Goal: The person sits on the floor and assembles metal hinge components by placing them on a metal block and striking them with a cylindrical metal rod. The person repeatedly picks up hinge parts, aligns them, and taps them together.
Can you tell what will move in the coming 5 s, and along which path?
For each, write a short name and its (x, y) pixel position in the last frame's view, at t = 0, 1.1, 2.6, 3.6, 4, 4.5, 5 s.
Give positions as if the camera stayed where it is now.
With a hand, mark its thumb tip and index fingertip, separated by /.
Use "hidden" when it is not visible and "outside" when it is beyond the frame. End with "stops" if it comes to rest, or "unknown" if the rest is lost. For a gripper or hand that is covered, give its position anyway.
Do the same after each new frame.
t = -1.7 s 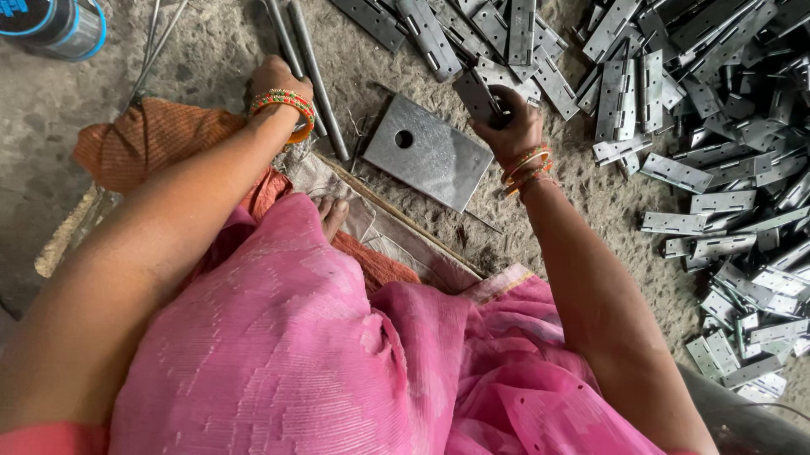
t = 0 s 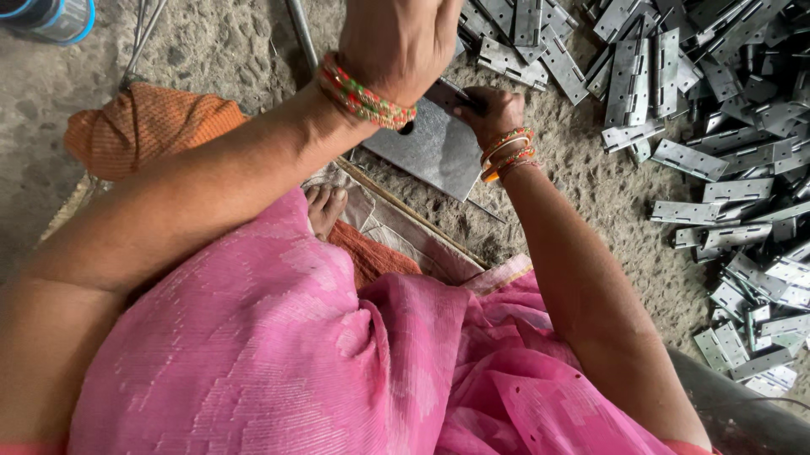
steel striking rod with bolt head: hidden (376, 89) (396, 118) (414, 156) (422, 164) (415, 156) (392, 108)
steel butt hinge: (451, 97) (444, 115) (446, 141) (461, 177) (470, 177) (476, 177) (489, 152)
left hand: (448, 2)/(433, 3) (365, 111)/(360, 108) (378, 135)/(361, 140) (387, 161)/(367, 167) (396, 174)/(376, 170) (394, 167)/(371, 168) (375, 125)/(355, 138)
right hand: (450, 106)/(459, 83) (451, 137)/(463, 113) (434, 167)/(457, 162) (467, 195)/(474, 208) (472, 193)/(479, 207) (475, 194)/(487, 209) (486, 157)/(488, 150)

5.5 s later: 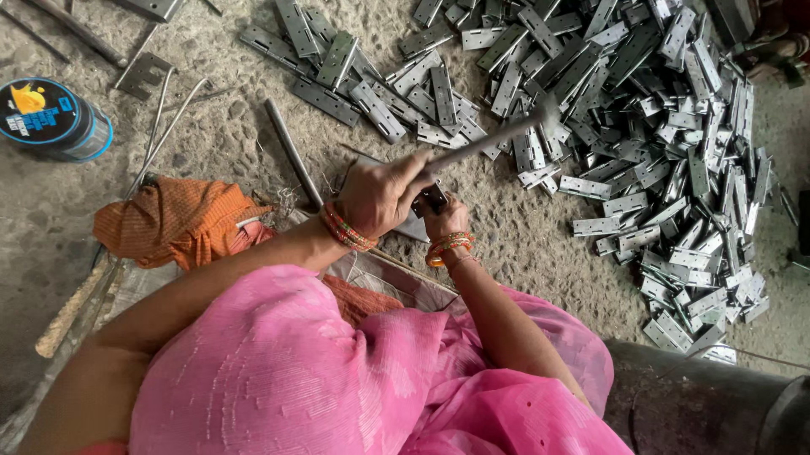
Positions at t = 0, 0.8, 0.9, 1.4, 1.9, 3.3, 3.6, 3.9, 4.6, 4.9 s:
steel striking rod with bolt head: (478, 144) (216, 137) (215, 139) (210, 138) (210, 136) (250, 133) stops
steel butt hinge: (428, 198) (497, 217) (565, 234) outside hidden hidden hidden hidden hidden hidden
steel butt hinge: (377, 111) (377, 111) (377, 111) (377, 111) (377, 111) (374, 130) (442, 71) outside (447, 205) (470, 190)
left hand: (429, 178)/(426, 157) (250, 143)/(245, 157) (255, 149)/(248, 159) (260, 162)/(227, 155) (263, 169)/(221, 150) (336, 143)/(335, 134) (374, 87)/(379, 93) (380, 51)/(361, 14) (400, 236)/(396, 219) (415, 216)/(407, 211)
right hand: (420, 199)/(429, 201) (507, 220)/(505, 216) (574, 243)/(582, 230) outside (594, 215)/(584, 199) (458, 207)/(450, 198) (456, 204)/(447, 196) (458, 201)/(450, 192) (430, 206)/(417, 212) (436, 205)/(431, 197)

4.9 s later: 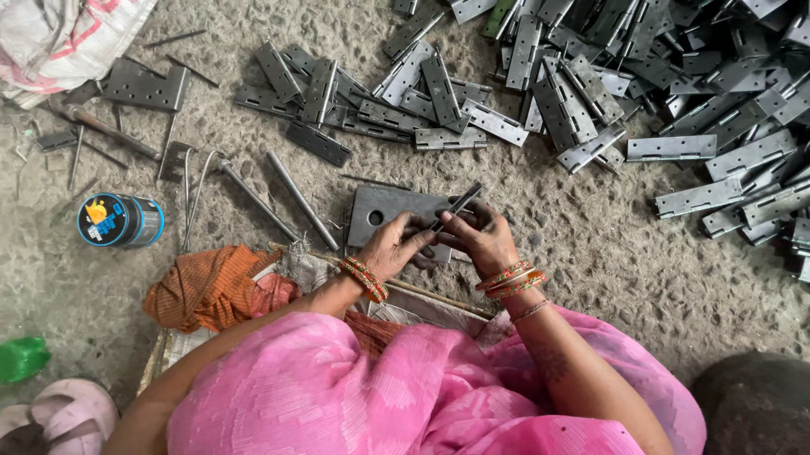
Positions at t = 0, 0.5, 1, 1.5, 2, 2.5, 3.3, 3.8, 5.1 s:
steel striking rod with bolt head: (258, 201) (258, 201) (258, 201) (250, 201) (262, 146) (397, 225) (392, 223) (355, 165) (352, 227)
steel butt hinge: (454, 210) (447, 221) (449, 224) (428, 223) (427, 219) (427, 227) (423, 225) (421, 217) (466, 231)
left hand: (429, 233)/(428, 225) (415, 245)/(425, 215) (369, 207)/(369, 208) (283, 196)/(246, 198) (276, 169)/(280, 174) (374, 239)/(366, 243) (374, 240)/(365, 242) (339, 208)/(337, 218) (334, 242)/(325, 246)
right hand: (449, 217)/(449, 206) (447, 228)/(443, 207) (452, 221)/(463, 206) (448, 235)/(455, 221) (438, 231)/(445, 219) (432, 237)/(440, 231) (433, 233)/(439, 228) (432, 236)/(454, 212) (454, 211)/(457, 215)

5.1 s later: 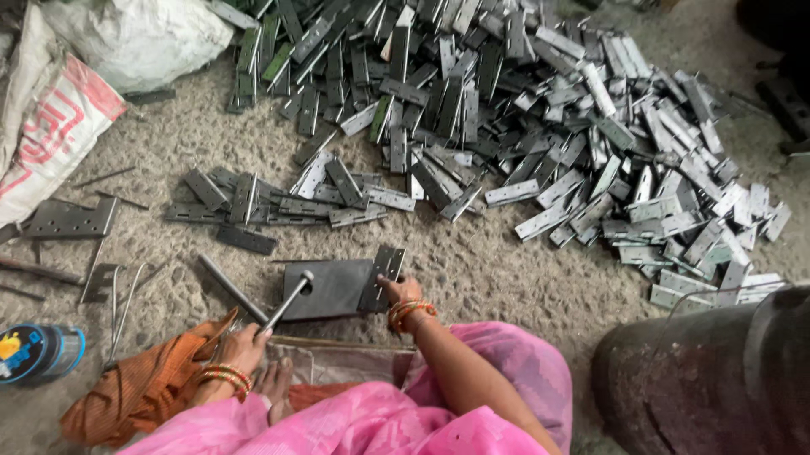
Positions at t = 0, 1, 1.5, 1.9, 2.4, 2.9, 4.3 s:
steel striking rod with bolt head: (286, 305) (315, 211) (291, 239) (301, 270) (294, 280) (212, 280) (194, 280)
steel butt hinge: (382, 279) (357, 257) (367, 254) (381, 262) (809, 271) hidden hidden
left hand: (271, 328)/(263, 336) (301, 247)/(299, 244) (286, 249)/(278, 255) (293, 279)/(283, 285) (288, 296)/(282, 301) (221, 286)/(234, 298) (279, 244)/(283, 242)
right hand: (374, 273)/(378, 278) (353, 258)/(357, 249) (364, 248)/(371, 244) (388, 253)/(392, 253) (765, 266)/(748, 254) (680, 224)/(671, 222) (398, 273)/(393, 270)

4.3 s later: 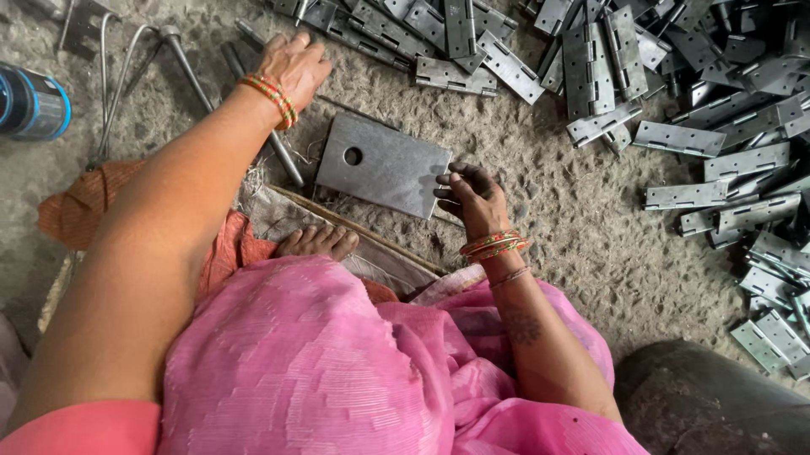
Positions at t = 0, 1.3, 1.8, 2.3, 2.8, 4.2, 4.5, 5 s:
dark steel butt hinge: hidden (390, 170) (414, 157) (399, 164) (468, 159) (422, 160) (413, 163) (404, 150)
steel butt hinge with protruding pin: outside outside outside outside outside outside (344, 119) (403, 169)
left hand: (318, 70)/(325, 67) (361, 194)/(357, 171) (389, 170)/(383, 166) (369, 153)/(378, 163) outside (295, 28)/(276, 13) (333, 140)/(326, 124) (390, 192)/(385, 175)
right hand: (456, 177)/(452, 167) (387, 161)/(404, 163) (418, 156)/(420, 140) (420, 167)/(415, 157) (469, 147)/(473, 141) (430, 155)/(440, 147) (427, 166)/(447, 150) (424, 145)/(425, 137)

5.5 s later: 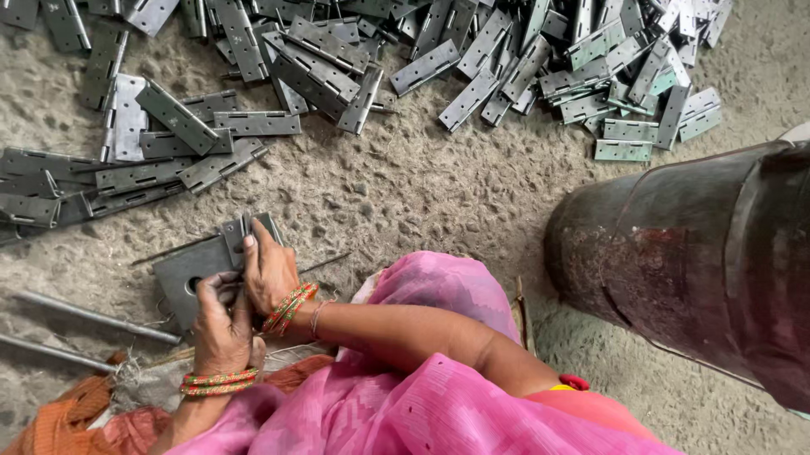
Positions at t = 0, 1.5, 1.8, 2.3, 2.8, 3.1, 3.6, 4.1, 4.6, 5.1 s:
steel striking rod with bolt head: (53, 353) (53, 353) (53, 353) (20, 336) (9, 337) outside (220, 246) outside (224, 246) outside
dark steel butt hinge: (240, 240) (269, 223) (181, 228) (136, 268) stops
steel butt hinge with protruding pin: (262, 240) (363, 178) (352, 183) (298, 181) (266, 234) (249, 236) (253, 248) (260, 225) (250, 248) (250, 245)
left hand: (245, 289)/(230, 275) (321, 268)/(302, 225) (258, 258)/(220, 217) (90, 316)/(50, 325) (59, 312)/(71, 319) outside (230, 284)/(227, 296) outside (223, 271)/(221, 291) (69, 364)/(85, 340)
right hand: (249, 233)/(253, 216) (357, 139)/(355, 151) (339, 159)/(349, 158) (303, 192)/(292, 159) (296, 238)/(296, 222) (280, 240)/(286, 229) (280, 241)/(283, 230) (286, 231)/(292, 226) (280, 240)/(285, 232) (281, 238)/(285, 231)

